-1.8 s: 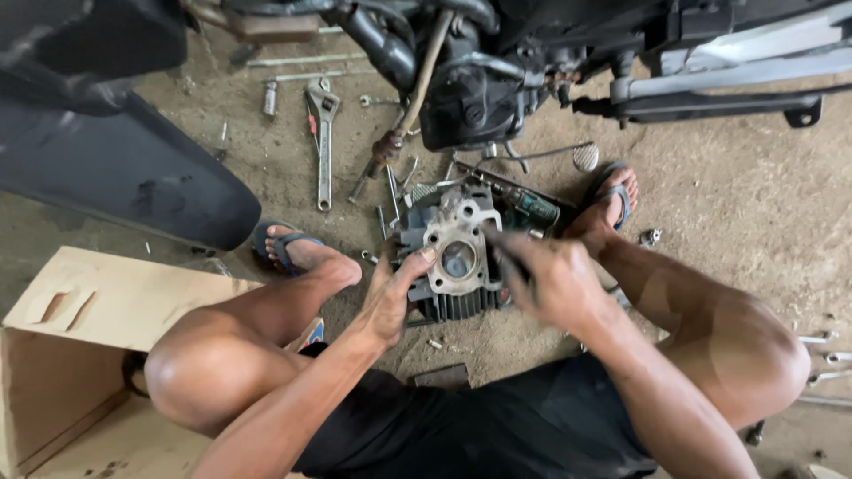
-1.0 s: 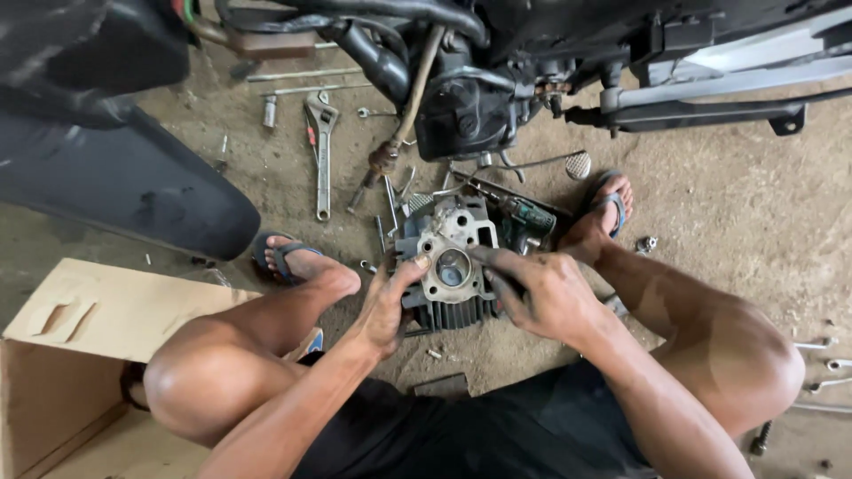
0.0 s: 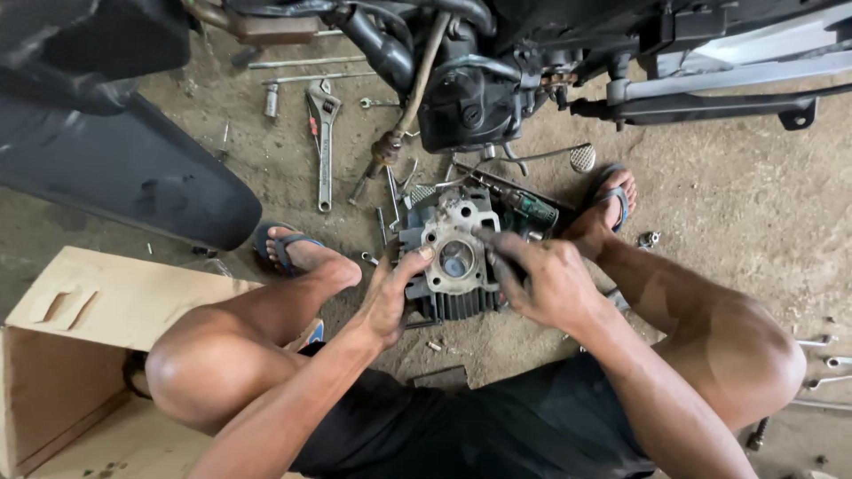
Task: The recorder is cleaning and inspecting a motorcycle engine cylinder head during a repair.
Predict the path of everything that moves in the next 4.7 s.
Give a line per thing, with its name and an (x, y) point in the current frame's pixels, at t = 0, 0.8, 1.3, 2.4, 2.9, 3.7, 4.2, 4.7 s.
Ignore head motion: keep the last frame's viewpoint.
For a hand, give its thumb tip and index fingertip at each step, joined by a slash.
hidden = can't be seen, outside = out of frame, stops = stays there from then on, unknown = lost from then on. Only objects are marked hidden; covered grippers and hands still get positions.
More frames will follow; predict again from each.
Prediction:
right hand: (494, 266)/(483, 246) (493, 263)/(476, 249) (489, 269)/(481, 254) (503, 250)/(489, 232) (501, 251)/(486, 229) (498, 248)/(483, 228) (500, 257)/(494, 242) (501, 251)/(497, 236)

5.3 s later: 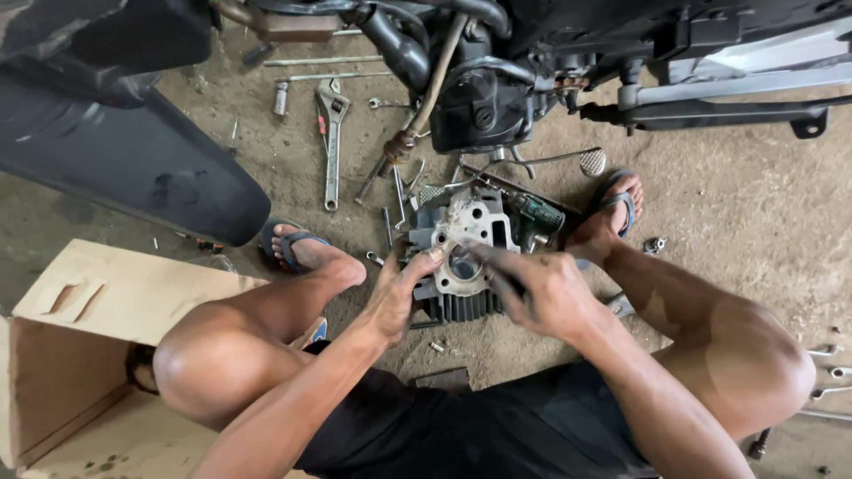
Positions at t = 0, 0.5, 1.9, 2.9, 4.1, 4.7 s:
yellow and black screwdriver: hidden hidden hidden hidden (481, 213) (470, 235)
right hand: (495, 272)/(476, 254) (502, 265)/(492, 250) (503, 260)/(484, 240) (509, 255)/(499, 237) (507, 248)/(491, 229) (493, 268)/(476, 246)

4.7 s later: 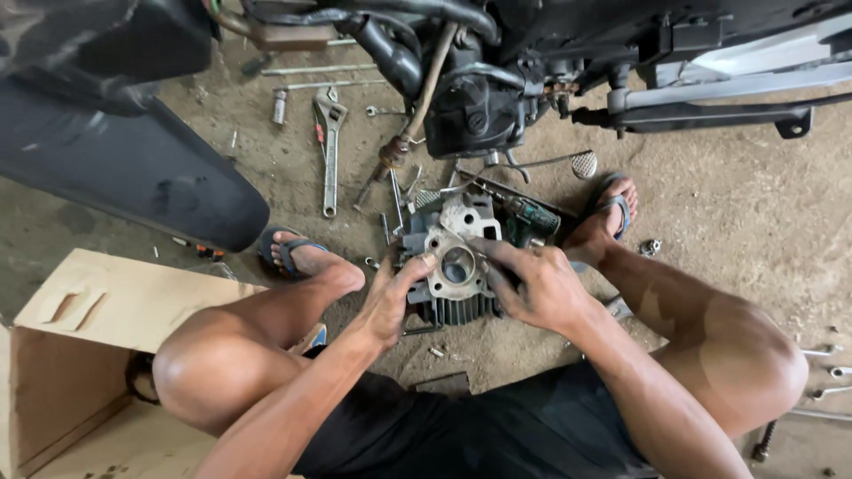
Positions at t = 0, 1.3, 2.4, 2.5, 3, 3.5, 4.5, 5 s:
yellow and black screwdriver: (465, 239) (464, 231) hidden hidden (464, 241) (464, 238) (464, 235) (471, 218)
right hand: (488, 271)/(471, 250) (491, 264)/(479, 248) (493, 268)/(488, 255) (493, 269)/(486, 261) (494, 274)/(477, 252) (501, 260)/(495, 245) (490, 267)/(473, 249) (502, 256)/(497, 241)

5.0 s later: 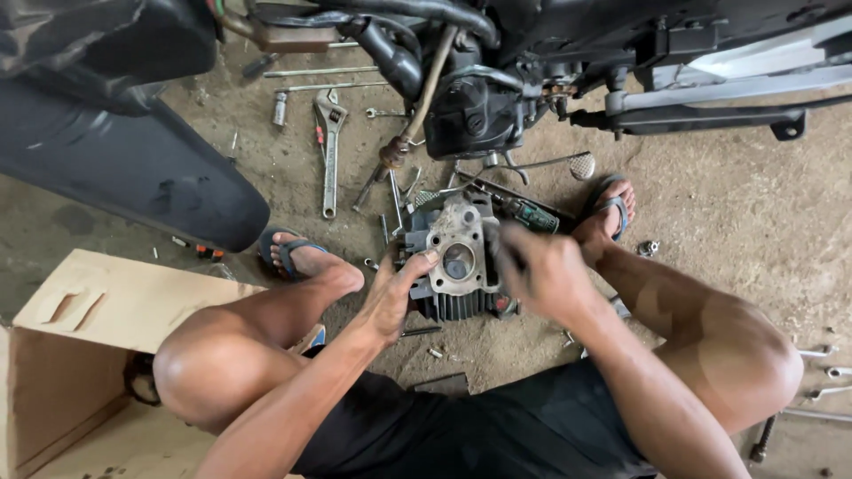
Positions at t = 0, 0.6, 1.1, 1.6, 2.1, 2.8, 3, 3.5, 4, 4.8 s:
finned metal engine cylinder head: (451, 258) (443, 256) (441, 253) (443, 256) (441, 260) (431, 247) (433, 246) (442, 251) (436, 250) (443, 251)
yellow and black screwdriver: (471, 220) (478, 200) (506, 208) (525, 218) (551, 235) (531, 211) (556, 226) (581, 241) (588, 239) (591, 233)
left hand: (433, 253)/(411, 241) (437, 246)/(419, 237) (428, 249)/(408, 228) (434, 262)/(412, 238) (435, 268)/(412, 239) (429, 265)/(396, 218) (434, 267)/(397, 222) (451, 272)/(406, 220) (444, 265)/(401, 221) (438, 262)/(401, 219)
right hand: (501, 258)/(496, 243) (513, 237)/(495, 216) (524, 233)/(518, 218) (534, 236)/(523, 219) (522, 238)/(522, 224) (544, 224)/(544, 212) (536, 228)/(535, 219) (524, 228)/(524, 223) (533, 233)/(537, 226) (540, 223)/(542, 220)

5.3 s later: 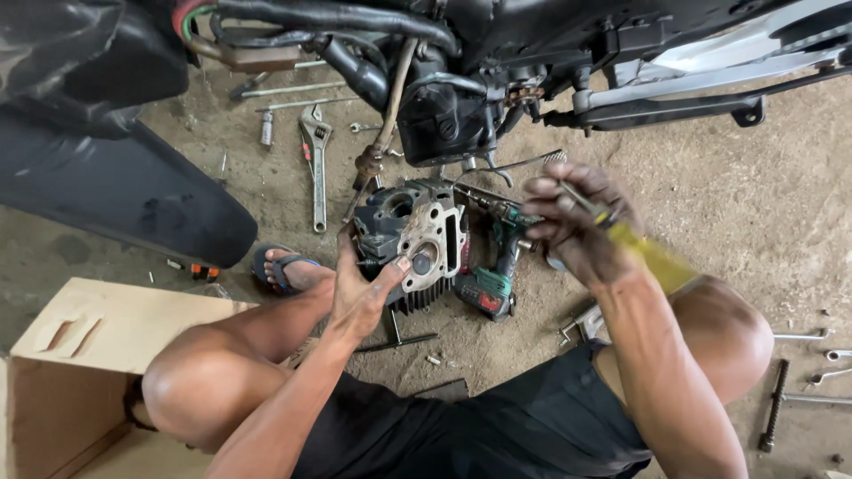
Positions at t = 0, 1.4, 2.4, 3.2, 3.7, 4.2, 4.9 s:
finned metal engine cylinder head: (410, 242) (415, 246) (420, 264) (420, 262) (416, 259) (422, 262) (430, 265)
yellow and black screwdriver: (616, 230) (560, 265) (577, 223) (563, 279) (558, 275) (561, 266) (574, 248)
left hand: (402, 265)/(368, 229) (414, 278)/(380, 224) (391, 270)/(394, 251) (391, 263)/(395, 243) (383, 262)/(395, 240) (393, 263)/(400, 237) (400, 272)/(404, 247)
right hand: (558, 197)/(556, 167) (493, 222)/(478, 217) (523, 215)/(505, 210) (485, 240)/(473, 236) (485, 242)/(471, 237) (488, 234)/(476, 228) (495, 235)/(481, 226)

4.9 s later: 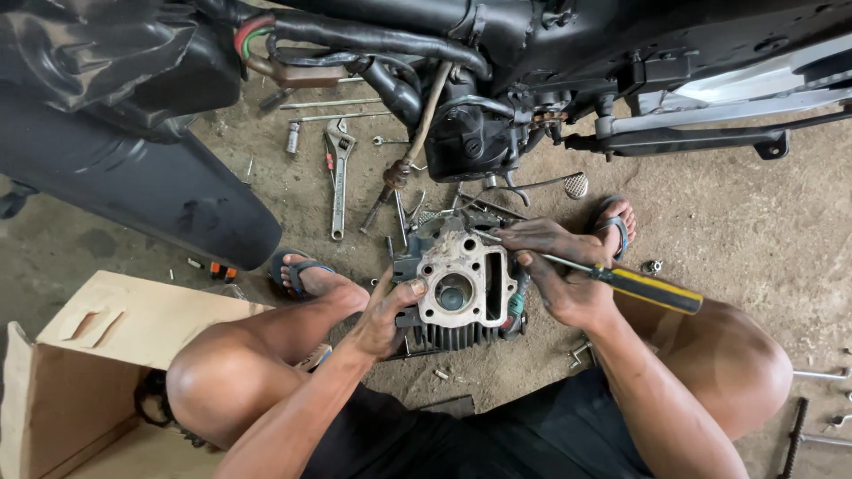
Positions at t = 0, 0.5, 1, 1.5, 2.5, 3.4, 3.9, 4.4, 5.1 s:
yellow and black screwdriver: (598, 273) (606, 254) (608, 262) (594, 267) (591, 282) (555, 300) (571, 280) (574, 266) (584, 259)
left hand: (422, 286)/(426, 262) (422, 284)/(425, 259) (425, 281)/(426, 265) (428, 285)/(424, 264) (435, 291)/(406, 239) (441, 291)/(399, 246) (441, 293)/(405, 243) (446, 296)/(409, 245) (442, 294)/(414, 246)
right hand: (520, 256)/(506, 246) (526, 250)/(513, 240) (527, 238)/(518, 231) (520, 239)/(514, 233) (521, 227)/(512, 222) (503, 248)/(494, 229) (498, 241)/(492, 238) (499, 239)/(496, 235) (502, 238)/(497, 242)

